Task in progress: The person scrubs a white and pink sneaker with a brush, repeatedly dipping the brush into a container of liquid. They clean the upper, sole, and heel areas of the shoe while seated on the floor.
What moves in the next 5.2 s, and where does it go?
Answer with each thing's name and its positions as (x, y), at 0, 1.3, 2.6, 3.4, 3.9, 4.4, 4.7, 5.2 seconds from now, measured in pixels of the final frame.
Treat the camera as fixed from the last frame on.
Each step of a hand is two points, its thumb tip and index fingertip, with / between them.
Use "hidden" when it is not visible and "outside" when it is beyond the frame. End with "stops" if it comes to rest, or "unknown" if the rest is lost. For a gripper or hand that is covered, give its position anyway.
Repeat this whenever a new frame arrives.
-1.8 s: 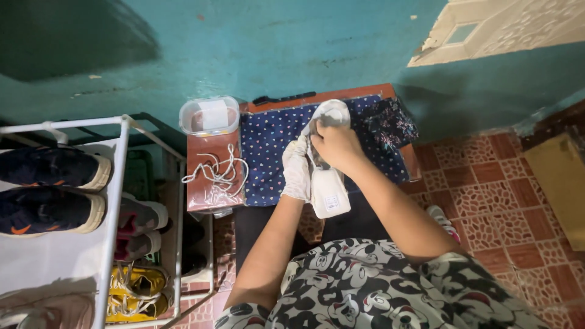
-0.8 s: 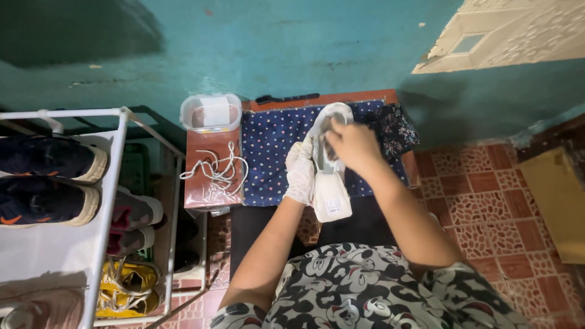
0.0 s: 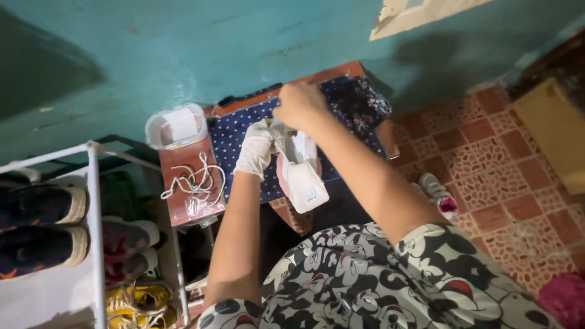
wooden scrub brush: hidden (293, 110) (289, 112) (292, 111) (289, 113) (288, 114) (286, 133) (291, 141)
left hand: (283, 127)/(281, 120) (280, 138)/(279, 119) stops
right hand: (281, 111)/(288, 105) (289, 121)/(297, 106) (295, 136)/(294, 110) (293, 122)/(299, 108) (290, 119)/(290, 110) (286, 129)/(289, 116) (283, 132)/(290, 126) (282, 133)/(290, 128)

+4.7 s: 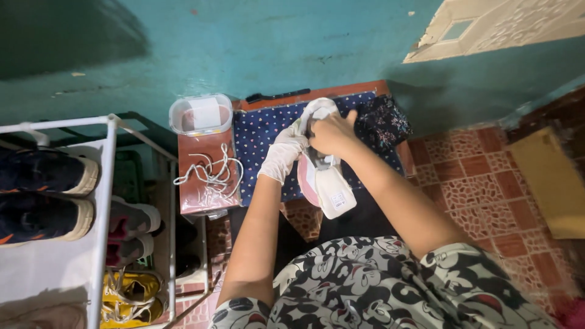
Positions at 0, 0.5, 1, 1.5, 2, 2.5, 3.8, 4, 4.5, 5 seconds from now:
white and pink sneaker: (318, 160) (320, 156) (321, 154) (308, 136) (329, 140) (333, 141) (331, 139) (331, 137) (328, 127) (330, 126)
wooden scrub brush: (313, 139) (319, 147) (334, 127) (340, 142) (347, 164) (352, 161) (351, 159) (328, 177) (344, 150) (336, 169)
left hand: (309, 139)/(304, 122) (311, 141)/(305, 124) (311, 130)/(306, 125) (330, 136)/(322, 133) (342, 156)/(334, 133) (343, 161)/(337, 138) (343, 156)/(336, 136) (342, 154)/(336, 134) (334, 141)/(323, 132) (335, 134)/(323, 122)
right hand: (311, 137)/(317, 133) (311, 138)/(318, 134) (330, 125)/(335, 119) (337, 153)/(335, 135) (337, 175)/(339, 170) (341, 174)/(345, 171) (343, 174)/(347, 167) (323, 185)/(324, 172) (335, 165)/(338, 155) (327, 171)/(333, 169)

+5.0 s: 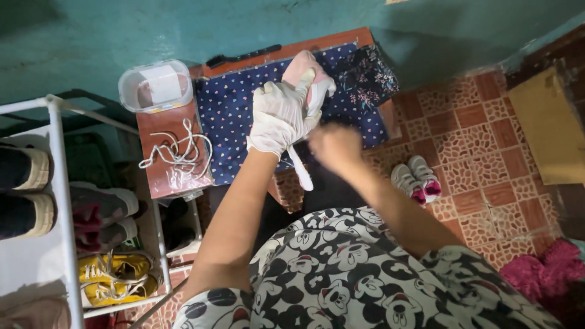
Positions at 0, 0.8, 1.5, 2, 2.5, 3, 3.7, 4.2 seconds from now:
wooden scrub brush: (317, 137) (313, 140) (309, 139) (313, 130) (324, 122) (312, 143) (314, 139) (307, 149)
left hand: (311, 99)/(296, 85) (309, 111)/(307, 72) (311, 110)/(306, 68) (309, 112)/(308, 68) (313, 107)/(310, 69) (316, 107)/(313, 69) (314, 107)/(312, 72) (316, 108)/(308, 80)
right hand: (308, 140)/(314, 137) (311, 141)/(314, 136) (305, 142)/(308, 137) (315, 137)/(313, 121) (316, 132)/(319, 126) (314, 151)/(310, 136) (313, 148)/(312, 132) (310, 155)/(305, 137)

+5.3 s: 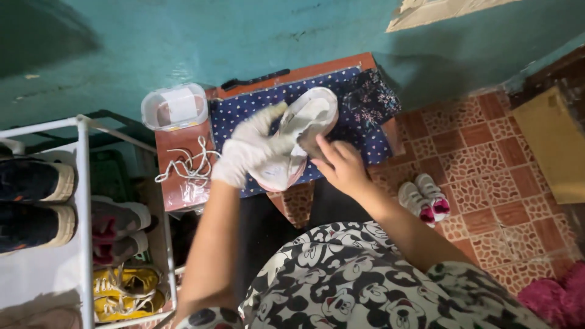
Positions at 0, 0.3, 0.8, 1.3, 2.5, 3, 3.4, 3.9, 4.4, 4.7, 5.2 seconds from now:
wooden scrub brush: (313, 143) (313, 152) (307, 152) (321, 126) (345, 122) (332, 127) (339, 135) (342, 137) (347, 135) stops
left hand: (299, 146)/(290, 111) (295, 167)/(286, 129) (291, 156)/(277, 132) (297, 152)/(274, 125) (274, 189)/(266, 152) (275, 141)/(265, 129) (296, 140)/(291, 114) (296, 136)/(275, 105) (294, 150)/(290, 143) (287, 149)/(272, 107) (288, 135)/(274, 100)
right hand: (315, 153)/(321, 130) (306, 162)/(308, 140) (304, 159)/(308, 139) (313, 147)/(320, 122) (341, 130)/(356, 107) (334, 131)/(333, 111) (341, 141)/(343, 119) (346, 141)/(348, 124) (351, 144)/(354, 127) stops

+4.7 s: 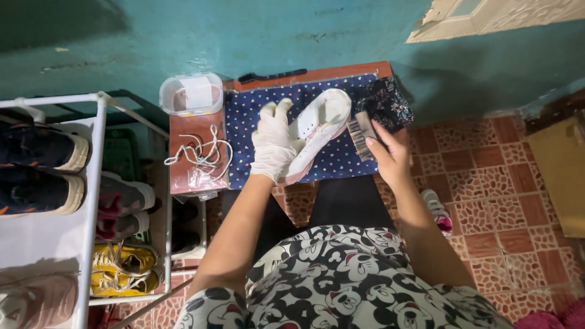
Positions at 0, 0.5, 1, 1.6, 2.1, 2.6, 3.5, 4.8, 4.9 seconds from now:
white and pink sneaker: (314, 133) (315, 134) (308, 138) (310, 137) (306, 136) (304, 140) stops
wooden scrub brush: (363, 135) (366, 134) (366, 136) (367, 134) (320, 124) (313, 126) (313, 129) (308, 121) (309, 117)
left hand: (301, 143)/(290, 100) (304, 130)/(293, 93) (286, 151)/(287, 125) (297, 138)/(295, 126) (296, 121)/(296, 128) (294, 124)/(296, 128) (292, 127)/(296, 122) (290, 147)/(301, 122) (291, 147)/(301, 121)
right hand: (365, 143)/(371, 125) (367, 140)/(372, 122) (368, 140)/(374, 124) (367, 141)/(372, 123) (318, 139)/(327, 115) (323, 120)/(311, 113) (293, 150)/(306, 123) (302, 130)/(318, 111) (301, 133)/(316, 113)

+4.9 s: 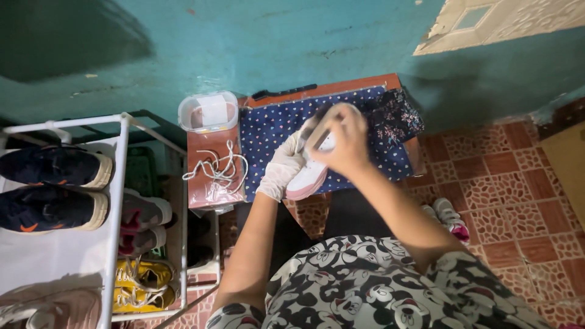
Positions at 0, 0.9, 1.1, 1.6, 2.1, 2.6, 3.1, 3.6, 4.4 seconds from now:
wooden scrub brush: (319, 130) (316, 132) (319, 121) (318, 120) (349, 92) (321, 116) (314, 130) (313, 129) (316, 124)
left hand: (302, 159)/(311, 134) (303, 161)/(312, 133) (303, 159)/(312, 131) (305, 160)/(312, 130) (306, 158)/(310, 128) (306, 157)/(308, 130) (308, 150)/(310, 128) stops
right hand: (312, 145)/(327, 126) (311, 143)/(322, 114) (313, 139)/(326, 106) (316, 137)/(325, 101) (339, 113)/(361, 73) (321, 139)/(321, 97) (314, 148)/(315, 104) (316, 144)/(317, 105) (314, 140)/(313, 101)

